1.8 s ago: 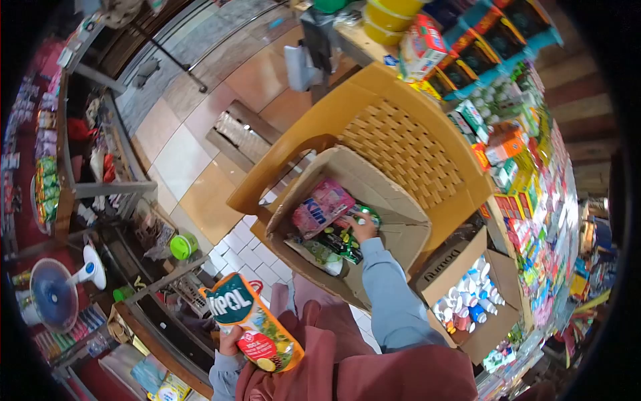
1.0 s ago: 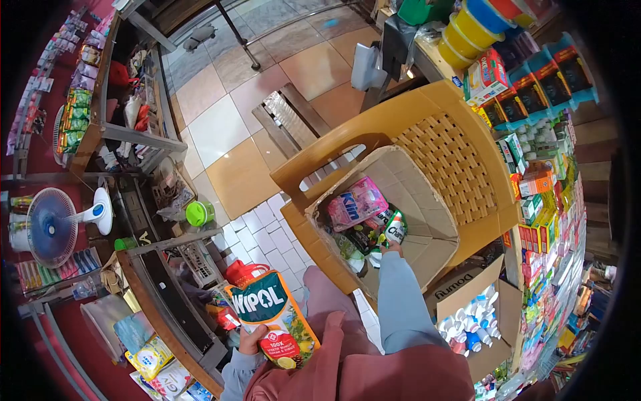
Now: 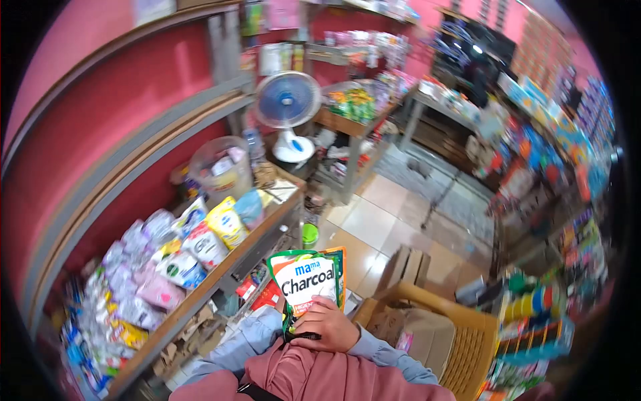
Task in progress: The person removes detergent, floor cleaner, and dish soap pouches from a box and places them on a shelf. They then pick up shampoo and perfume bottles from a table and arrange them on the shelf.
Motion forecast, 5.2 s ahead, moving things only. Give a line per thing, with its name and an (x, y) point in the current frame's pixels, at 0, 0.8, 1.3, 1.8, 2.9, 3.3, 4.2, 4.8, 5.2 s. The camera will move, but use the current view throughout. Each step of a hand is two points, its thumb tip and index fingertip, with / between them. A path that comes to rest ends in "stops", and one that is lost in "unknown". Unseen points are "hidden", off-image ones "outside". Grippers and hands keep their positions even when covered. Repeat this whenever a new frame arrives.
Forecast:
green and orange Wipol pouch: (340, 273) (192, 248) (147, 282) (161, 275) (180, 239) (158, 180) (198, 208) (185, 216) (185, 216)
Mama Charcoal dish soap pouch: (304, 286) (200, 253) (208, 163) (215, 187) (176, 196) (176, 196) hidden hidden hidden
left hand: (321, 304)/(324, 290) (184, 259)/(181, 246) (135, 287)/(127, 281) (150, 272)/(143, 274) (171, 247)/(156, 236) (144, 256)/(129, 245) (140, 288)/(132, 278) (149, 284)/(148, 272) (234, 267)/(240, 255)
right hand: (300, 347)/(301, 332) (191, 214)/(192, 209) (205, 142)/(209, 142) (214, 169)/(213, 168) (170, 220)/(168, 219) (156, 162)/(149, 161) (194, 202)/(192, 198) (177, 208)/(173, 200) (345, 242)/(347, 238)

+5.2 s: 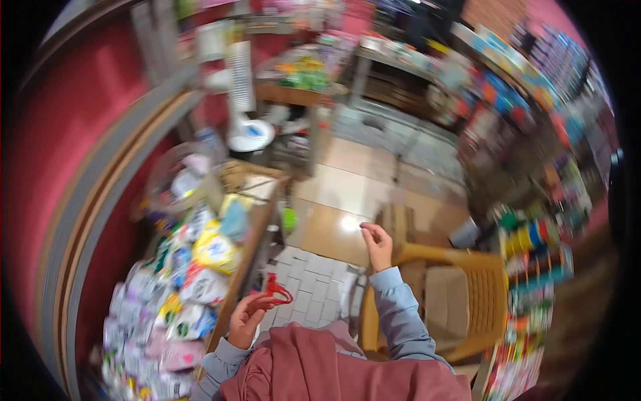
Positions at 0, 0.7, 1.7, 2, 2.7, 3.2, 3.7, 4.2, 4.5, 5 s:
Mama Charcoal dish soap pouch: hidden (427, 316) (427, 316) (427, 316) (427, 316) (402, 322) (407, 321) (459, 287) (427, 282) (190, 249)
pink So Klin pouch: hidden (425, 297) (432, 300) (465, 304) (412, 300) (408, 299) (386, 309) (370, 317) (295, 359) (194, 399)
left hand: (264, 312)/(263, 295) (443, 299)/(443, 295) (443, 288)/(446, 285) (444, 297)/(448, 282) (405, 294)/(402, 295) (404, 298)/(398, 298) (379, 312)/(373, 311) (356, 323)/(357, 318) (285, 367)/(288, 354) outside/(188, 395)
right hand: (363, 234)/(363, 228) (432, 319)/(428, 320) (428, 301)/(429, 300) (458, 315)/(457, 309) (442, 314)/(438, 314) (405, 320)/(403, 326) (407, 319)/(407, 322) (459, 290)/(458, 290) (434, 282)/(435, 274) (193, 229)/(188, 214)

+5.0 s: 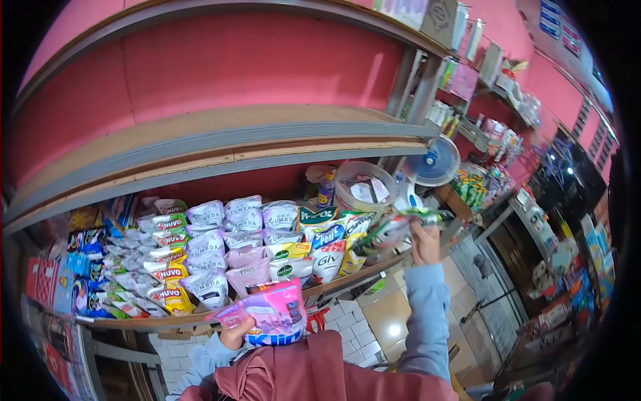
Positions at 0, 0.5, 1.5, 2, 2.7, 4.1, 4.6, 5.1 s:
Mama Charcoal dish soap pouch: (396, 230) (329, 185) (313, 204) stops
pink So Klin pouch: (266, 314) (270, 308) (294, 288) (316, 259) (342, 245) (280, 187) (274, 192) (277, 184)
left hand: (249, 319)/(254, 308) (256, 323)/(251, 313) (284, 303)/(286, 304) (305, 269)/(300, 265) (334, 257)/(329, 253) (248, 327)/(250, 309) (251, 335)/(250, 321) (270, 293)/(273, 286)
right hand: (412, 222)/(416, 212) (338, 176)/(337, 173) (320, 203)/(317, 197) (353, 232)/(334, 214) (373, 234)/(366, 206) (279, 177)/(281, 166) (271, 189)/(270, 177) (293, 195)/(285, 175)

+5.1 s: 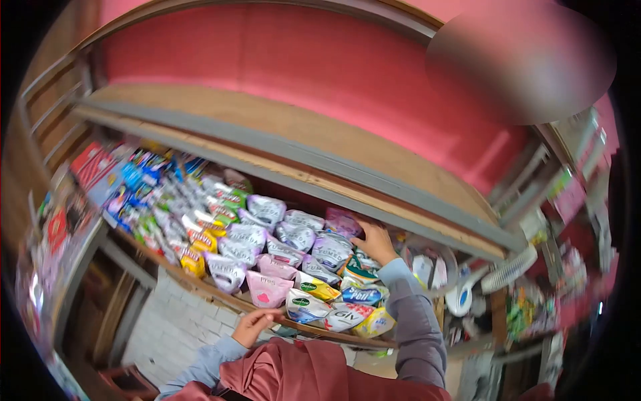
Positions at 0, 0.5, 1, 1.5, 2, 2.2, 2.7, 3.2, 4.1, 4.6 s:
white and light green pouch: hidden hidden hidden outside outside outside outside outside (265, 358) (372, 262)
left hand: (270, 316)/(278, 311) (252, 329)/(260, 335) outside outside outside outside outside outside (253, 356)/(263, 345) (256, 290)/(256, 272)
right hand: (353, 241)/(356, 217) (326, 373)/(334, 367) outside outside outside outside outside unknown

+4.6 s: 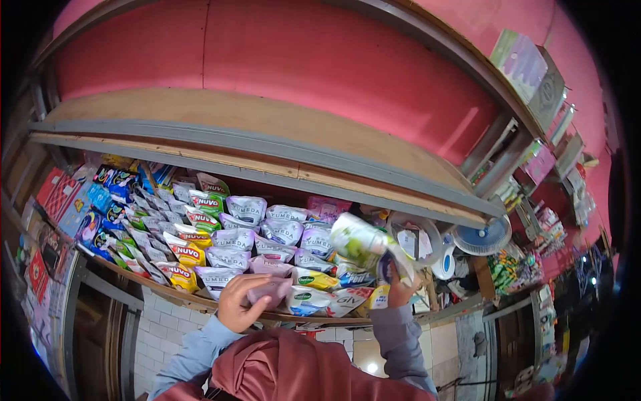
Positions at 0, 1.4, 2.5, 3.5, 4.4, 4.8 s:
white and light green pouch: (369, 247) (361, 215) (364, 219) (344, 239) hidden hidden
left hand: (269, 299)/(265, 281) (278, 303)/(272, 291) (279, 303)/(274, 292) (216, 339)/(217, 334) outside outside
right hand: (393, 264)/(397, 258) (369, 204)/(372, 191) (389, 233)/(386, 220) (328, 267)/(324, 254) outside outside

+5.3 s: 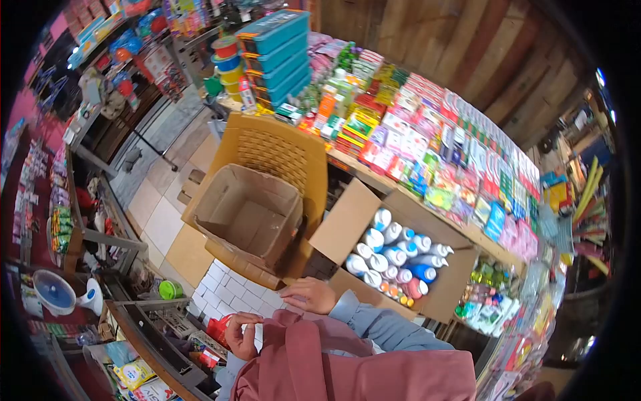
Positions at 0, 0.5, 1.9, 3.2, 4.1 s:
white Zinc shampoo bottle with green label: hidden (499, 317) (499, 317) (504, 313) outside
white Zinc shampoo bottle with black label: hidden (506, 315) (506, 315) (506, 315) (441, 355)
left hand: (250, 322)/(254, 323) outside (494, 347)/(495, 347) (493, 346)/(493, 344) outside/(452, 385)
right hand: (287, 302)/(285, 297) (348, 396)/(346, 393) (504, 310)/(511, 299) (508, 309)/(507, 297) (475, 396)/(460, 395)

